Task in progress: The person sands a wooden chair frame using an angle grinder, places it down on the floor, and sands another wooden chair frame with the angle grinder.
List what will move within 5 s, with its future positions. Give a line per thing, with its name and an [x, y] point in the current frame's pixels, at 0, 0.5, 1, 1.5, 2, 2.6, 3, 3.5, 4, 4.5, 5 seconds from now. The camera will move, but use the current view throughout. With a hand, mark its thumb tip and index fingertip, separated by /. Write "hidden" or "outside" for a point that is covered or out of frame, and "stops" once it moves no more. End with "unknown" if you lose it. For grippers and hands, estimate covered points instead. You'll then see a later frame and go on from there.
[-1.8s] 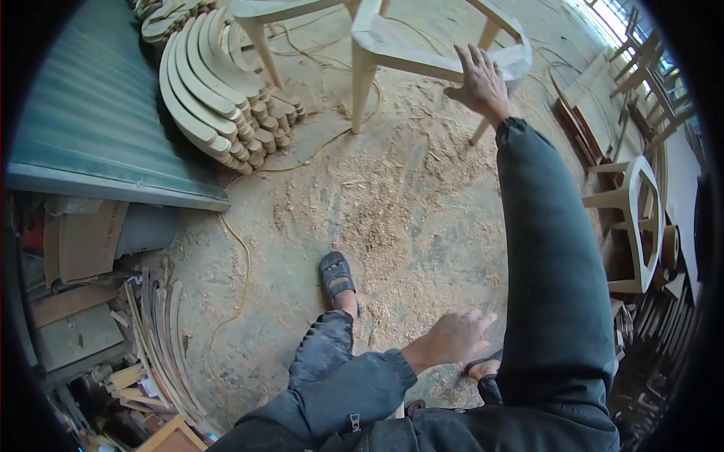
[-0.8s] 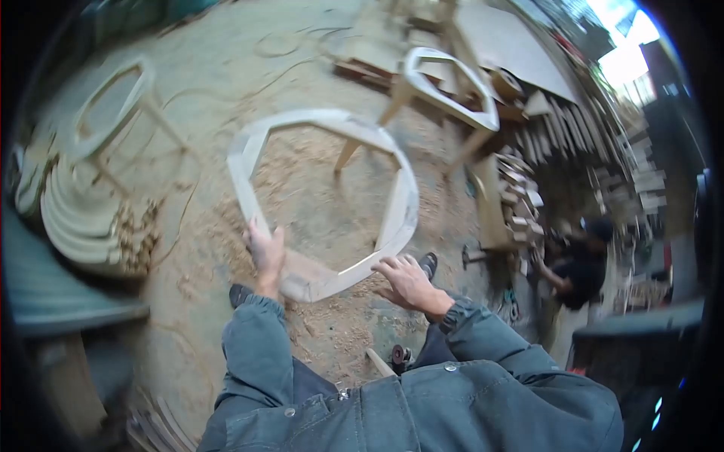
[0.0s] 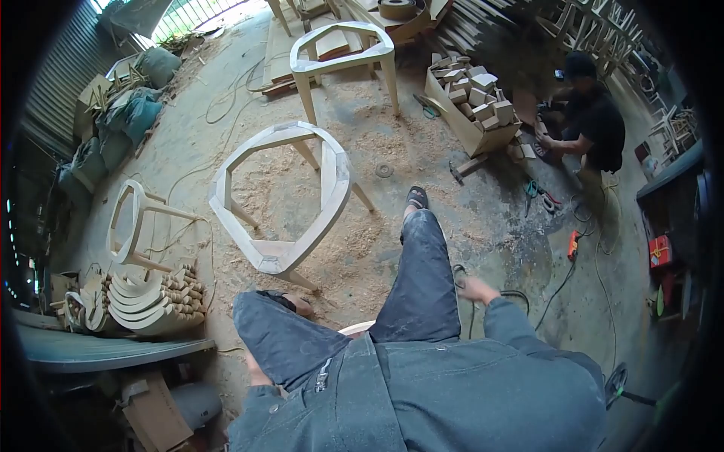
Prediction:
wooden chair frame: [283, 201] [283, 201] [283, 201] [283, 201] [283, 201] [287, 205] [290, 196] [284, 184] [271, 172] [295, 195] [296, 199]
angle grinder: [462, 279] hidden hidden hidden hidden hidden [434, 306] stops
left hand: [245, 339]/[267, 325] [215, 285]/[215, 260] [248, 290]/[267, 270] [242, 303]/[221, 265] [334, 299]/[333, 285] [308, 257]/[295, 242] [330, 230]/[307, 208] [321, 205]/[301, 183] [272, 124]/[263, 127] [259, 165]/[258, 174] [256, 187]/[261, 197]
right hand: [454, 294]/[458, 286] [424, 163]/[426, 147] [270, 326]/[233, 293] [262, 268]/[259, 272] [335, 246]/[328, 239] [472, 307]/[477, 309] [457, 320]/[458, 324] [449, 321]/[447, 324] unknown

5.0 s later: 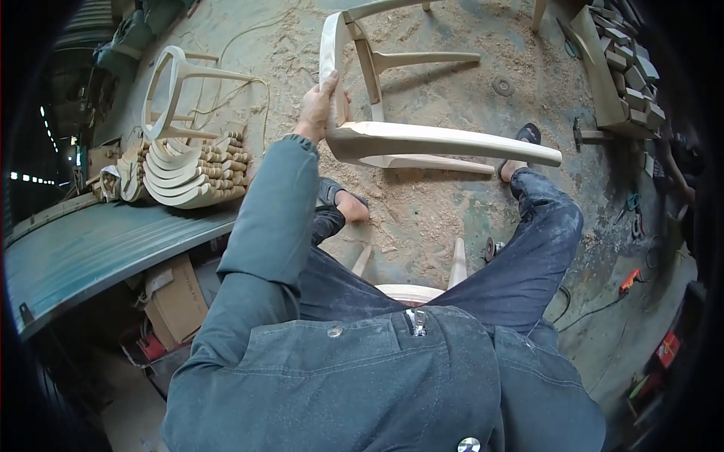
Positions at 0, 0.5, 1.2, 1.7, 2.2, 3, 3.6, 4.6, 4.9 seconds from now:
wooden chair frame: [390, 96] [390, 123] [395, 126] [374, 120] [379, 112] [371, 115] stops
angle grinder: [493, 250] hidden hidden hidden [542, 270] [477, 230] [481, 248] [479, 227] [512, 247]
left hand: [335, 73]/[340, 85] [320, 107]/[329, 116] [318, 116]/[342, 135] [296, 125]/[312, 127] [308, 123]/[313, 127] [487, 386]/[484, 336] [413, 376]/[418, 281] [472, 281]/[428, 236] [500, 322]/[473, 264]

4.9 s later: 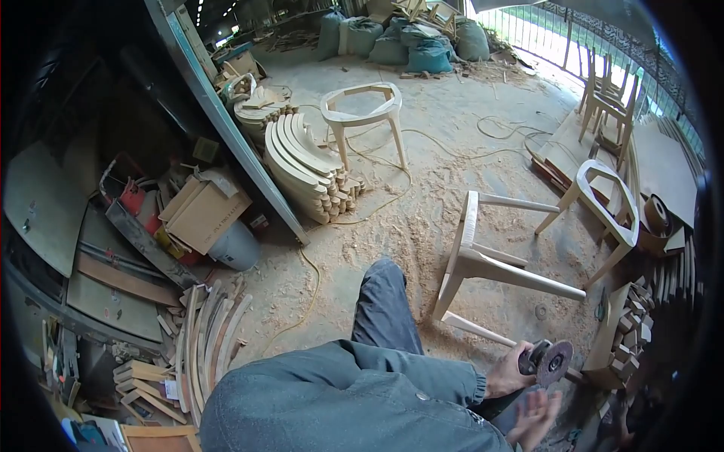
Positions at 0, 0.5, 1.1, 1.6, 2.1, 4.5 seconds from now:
angle grinder: [532, 371] [532, 375] [535, 379] [526, 384] [535, 380] hidden
left hand: [541, 378]/[535, 348] [542, 384]/[535, 357] [538, 397]/[535, 364] [535, 401]/[535, 369] [527, 393]/[529, 363] unknown
right hand: [550, 399]/[555, 389] [556, 352]/[566, 346] [553, 362]/[559, 364] [535, 366]/[541, 368] [561, 358]/[559, 355] [516, 389]/[495, 385]

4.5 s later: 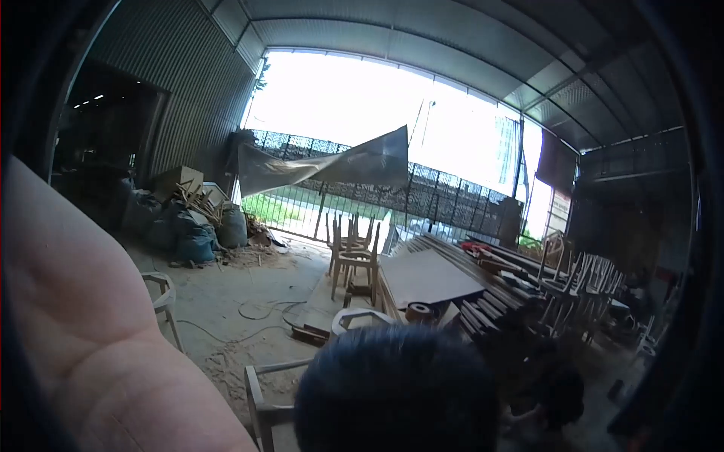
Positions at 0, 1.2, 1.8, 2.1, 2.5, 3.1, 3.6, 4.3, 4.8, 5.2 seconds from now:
wooden chair frame: [269, 405] [269, 405] [269, 405] [269, 405] [269, 405] [269, 405] [269, 405] [269, 405] [290, 411] [290, 413]
angle grinder: hidden outside [378, 426] [365, 432] [360, 437] [359, 441] [347, 443] outside [360, 447] [367, 446]
left hand: [180, 251]/[174, 196] [289, 337]/[275, 276] outside/[379, 448] outside outside [349, 442]/[359, 449] [344, 443]/[347, 445] [252, 403]/[250, 406] [266, 387]/[262, 395] [270, 399]/[267, 407]
right hand: outside outside [377, 423]/[397, 409] [359, 426]/[378, 414] [370, 429]/[366, 422] [354, 439]/[368, 428] [349, 440]/[358, 432] [392, 437]/[373, 436] [379, 430]/[362, 433] [388, 432]/[368, 433]

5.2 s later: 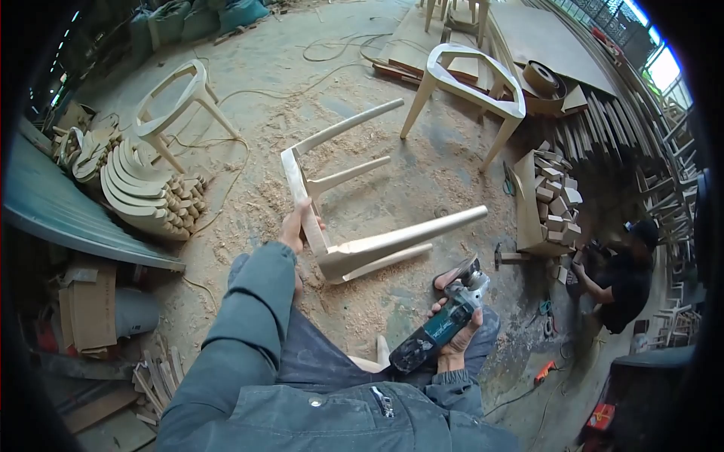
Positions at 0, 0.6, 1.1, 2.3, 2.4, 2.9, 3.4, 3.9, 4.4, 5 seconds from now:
wooden chair frame: [348, 215] [310, 212] [294, 213] [292, 223] [295, 222] [290, 210] [286, 196] stops
angle grinder: [446, 319] [434, 322] [392, 296] [379, 304] [384, 302] [361, 294] [365, 280] [343, 272] [337, 270] [337, 268]
left hand: [315, 201]/[314, 210] [283, 217]/[285, 228] [259, 197]/[270, 205] [269, 222]/[278, 229] [271, 220]/[278, 228] [265, 199]/[270, 203] [263, 192]/[266, 192] [265, 190]/[259, 185] stops
right hand: [483, 310]/[455, 288] [475, 310]/[442, 292] [390, 282]/[403, 258] [361, 307]/[386, 274] [368, 305]/[392, 275] [347, 300]/[372, 268] [348, 289]/[374, 257] [330, 284]/[350, 251] [323, 281]/[343, 252] [325, 279]/[345, 249]

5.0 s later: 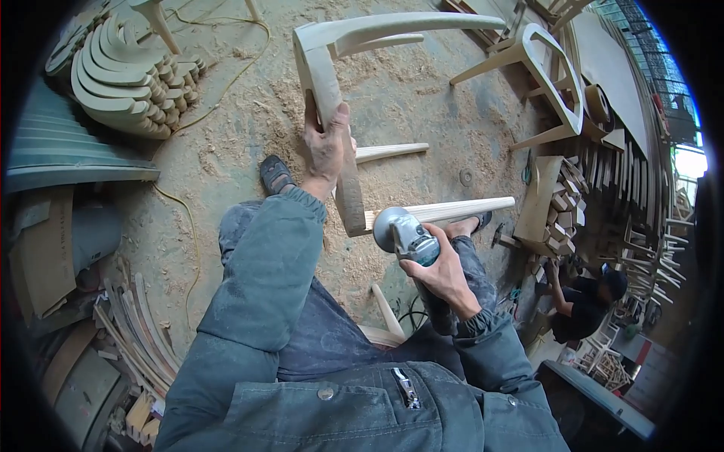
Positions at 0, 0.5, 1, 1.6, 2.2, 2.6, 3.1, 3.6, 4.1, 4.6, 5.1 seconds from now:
wooden chair frame: [353, 130] [352, 131] [352, 131] [350, 132] [349, 132] [348, 133] [350, 133] [348, 133] [357, 133] [375, 141] [364, 139]
angle grinder: [417, 251] [415, 250] [415, 249] [422, 245] [428, 243] [418, 239] [415, 237] [410, 228] [431, 230] [408, 227] [417, 234]
left hand: [345, 107]/[328, 97] [341, 109]/[327, 99] [345, 110]/[321, 96] [344, 111]/[319, 99] [346, 115]/[319, 101] [346, 120]/[319, 103] [347, 125]/[319, 109] [349, 128]/[323, 110] [348, 126]/[322, 104] [348, 125]/[333, 115] [347, 125]/[327, 106]
right hand: [405, 264]/[426, 225] [403, 264]/[425, 224] [404, 262]/[425, 223] [410, 262]/[431, 222] [417, 257]/[438, 221] [408, 257]/[426, 220] [405, 254]/[425, 216] [402, 241]/[419, 210] [421, 246]/[442, 213] [403, 244]/[418, 210] [409, 249]/[430, 218]

